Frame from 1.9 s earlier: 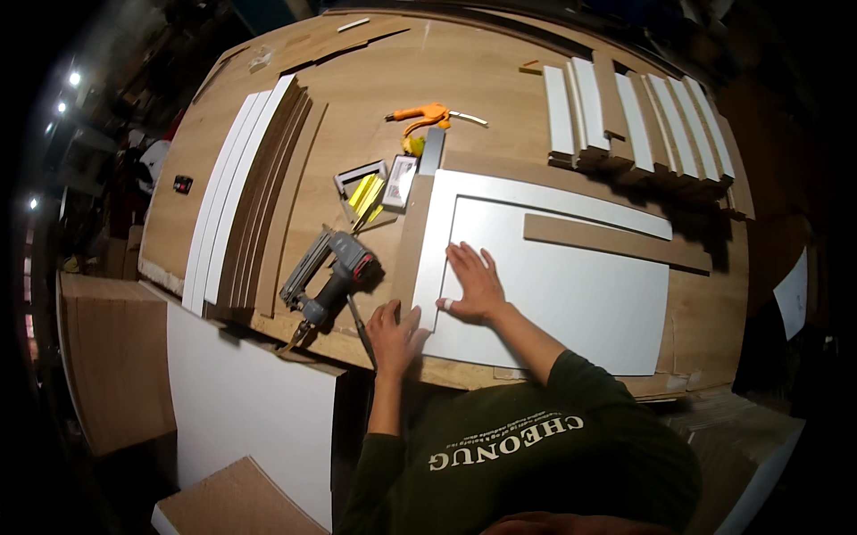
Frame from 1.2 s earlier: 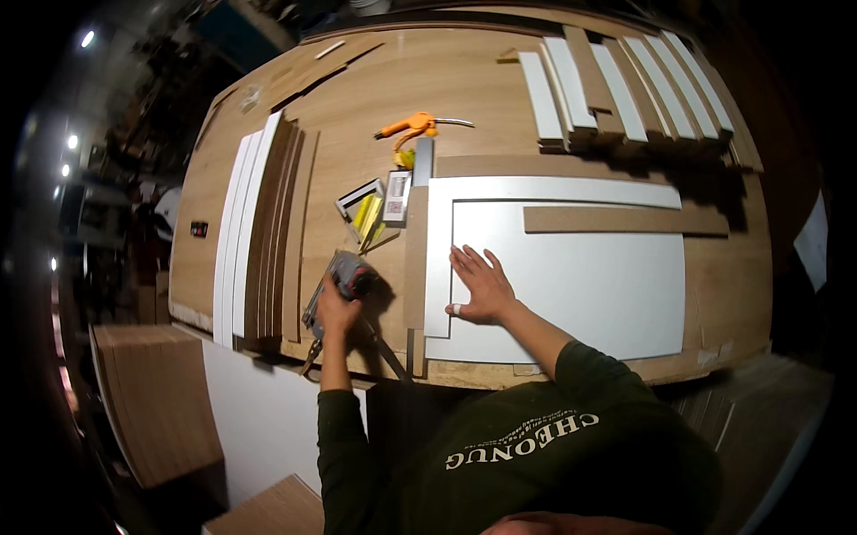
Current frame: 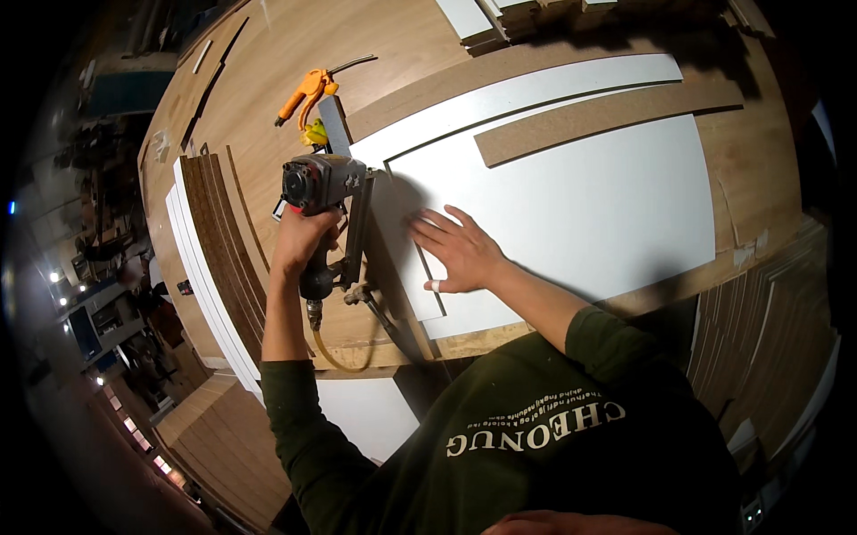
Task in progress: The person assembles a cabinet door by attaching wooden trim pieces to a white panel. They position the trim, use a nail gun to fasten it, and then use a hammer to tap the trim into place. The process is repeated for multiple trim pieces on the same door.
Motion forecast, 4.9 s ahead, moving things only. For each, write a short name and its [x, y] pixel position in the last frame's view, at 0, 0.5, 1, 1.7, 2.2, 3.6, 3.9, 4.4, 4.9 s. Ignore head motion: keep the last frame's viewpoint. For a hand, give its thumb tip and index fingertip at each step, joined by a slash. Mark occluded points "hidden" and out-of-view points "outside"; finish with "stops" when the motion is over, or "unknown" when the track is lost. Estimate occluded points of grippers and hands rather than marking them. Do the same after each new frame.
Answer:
grey pneumatic nail gun: [327, 205] [330, 202] [358, 285] [365, 281] [397, 344] [408, 274] [401, 278] [373, 270] [374, 269]
long white trim strip with brown back: [612, 114] [612, 114] [612, 114] [612, 114] [612, 114] [702, 161] [746, 158] [761, 154] [761, 153]
left hand: [337, 213]/[335, 210] [343, 208]/[337, 210] [373, 290]/[367, 284] [380, 285]/[373, 282] [406, 369]/[395, 352] [434, 275]/[402, 251] [431, 281]/[396, 254] [415, 274]/[357, 250] [415, 282]/[351, 251]
right hand: [428, 283]/[414, 230] [429, 281]/[414, 228] [437, 281]/[414, 227] [438, 276]/[414, 226] [426, 273]/[412, 225] [649, 180]/[651, 143] [717, 165]/[724, 135] [731, 164]/[743, 145] [727, 169]/[742, 148]

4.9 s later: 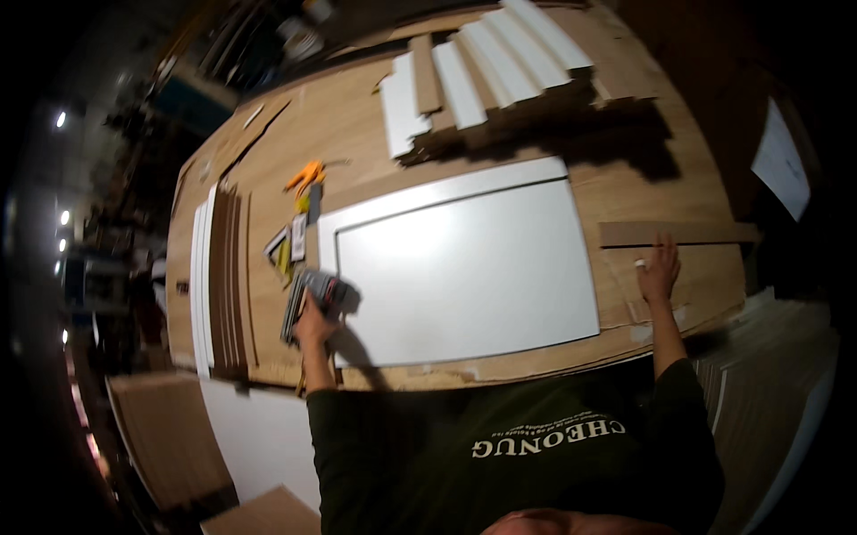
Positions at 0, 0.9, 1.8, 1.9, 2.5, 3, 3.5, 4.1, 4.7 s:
short white trim strip with brown back: [426, 74] [429, 99] [577, 241] [577, 240] [573, 238] [573, 237] [568, 234] [567, 235] [572, 228]
left hand: [342, 325]/[305, 289] [421, 152]/[411, 139] [555, 292]/[529, 255] [558, 289]/[533, 250] [581, 290]/[541, 248] [583, 282]/[544, 243] [581, 280]/[546, 245] [584, 275]/[554, 241] [586, 280]/[556, 246]
right hand: [643, 258]/[660, 234] [642, 245]/[666, 227] [561, 253]/[574, 228] [566, 248]/[577, 224] [575, 236]/[574, 222] [570, 236]/[571, 223] [568, 238]/[570, 224] [565, 236]/[566, 219] [571, 242]/[570, 225]

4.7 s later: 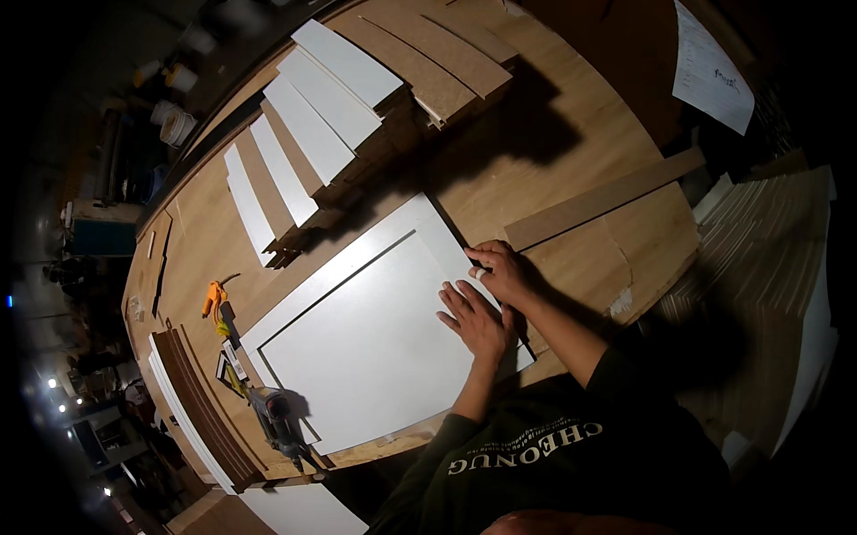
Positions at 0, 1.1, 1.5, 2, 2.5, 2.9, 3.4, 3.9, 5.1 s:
grey pneumatic nail gun: [277, 419] [277, 419] [277, 419] [277, 419] [277, 419] [280, 416] [254, 383] [376, 258] [379, 255]
short white trim strip with brown back: [463, 269] [477, 297] [474, 289] [474, 287] [470, 281] [482, 277] [478, 294] stops
left hand: [506, 303]/[458, 284] [473, 344]/[449, 323] [496, 346]/[474, 319] [502, 347]/[470, 310] [446, 357]/[416, 331] [298, 404]/[269, 401] [262, 385]/[258, 388] [380, 263]/[374, 261] [385, 260]/[382, 253]
right hand: [474, 269]/[468, 252] [489, 304]/[492, 286] [498, 315]/[503, 298] [493, 308]/[495, 284] [495, 292]/[499, 274] [502, 288]/[507, 275] [485, 301]/[492, 288] [481, 301]/[488, 283] [479, 298]/[489, 282]

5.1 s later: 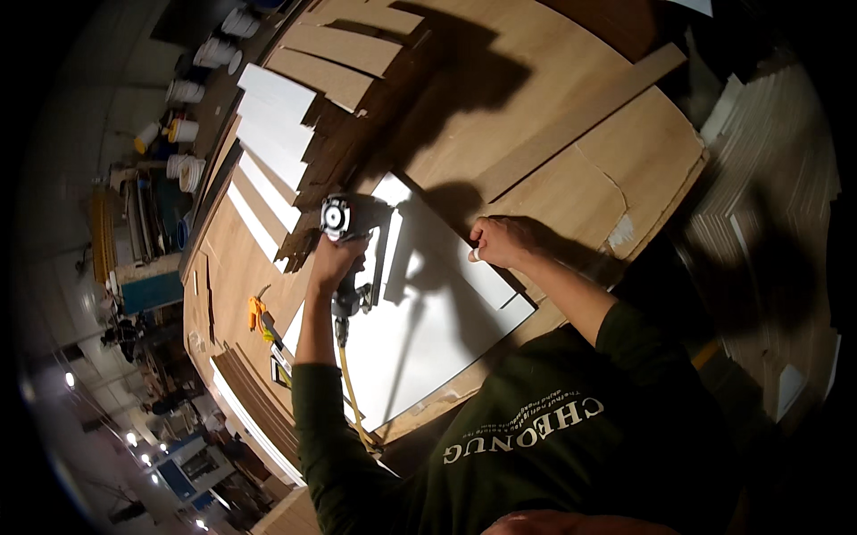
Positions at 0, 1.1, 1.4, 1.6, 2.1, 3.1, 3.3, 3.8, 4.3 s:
grey pneumatic nail gun: [354, 238] [422, 314] [446, 329] [449, 330] [435, 358] [325, 435] stops
long white trim strip with brown back: [581, 122] [581, 122] [581, 122] [581, 122] [581, 122] [484, 357] [446, 392] [402, 412] [402, 406]
left hand: [364, 241]/[362, 236] [424, 340]/[423, 320] [447, 360]/[441, 332] [452, 357]/[447, 331] [445, 380]/[428, 359] [334, 422]/[318, 426] [377, 425]/[351, 421] [383, 424]/[359, 419] [379, 423]/[366, 421]
right hand: [472, 256]/[480, 238] [471, 257]/[477, 238] [470, 257]/[476, 238] [469, 256]/[476, 237] [488, 232]/[486, 211] [478, 362]/[450, 353] [437, 407]/[423, 386] [399, 414]/[380, 399] [407, 407]/[385, 396]

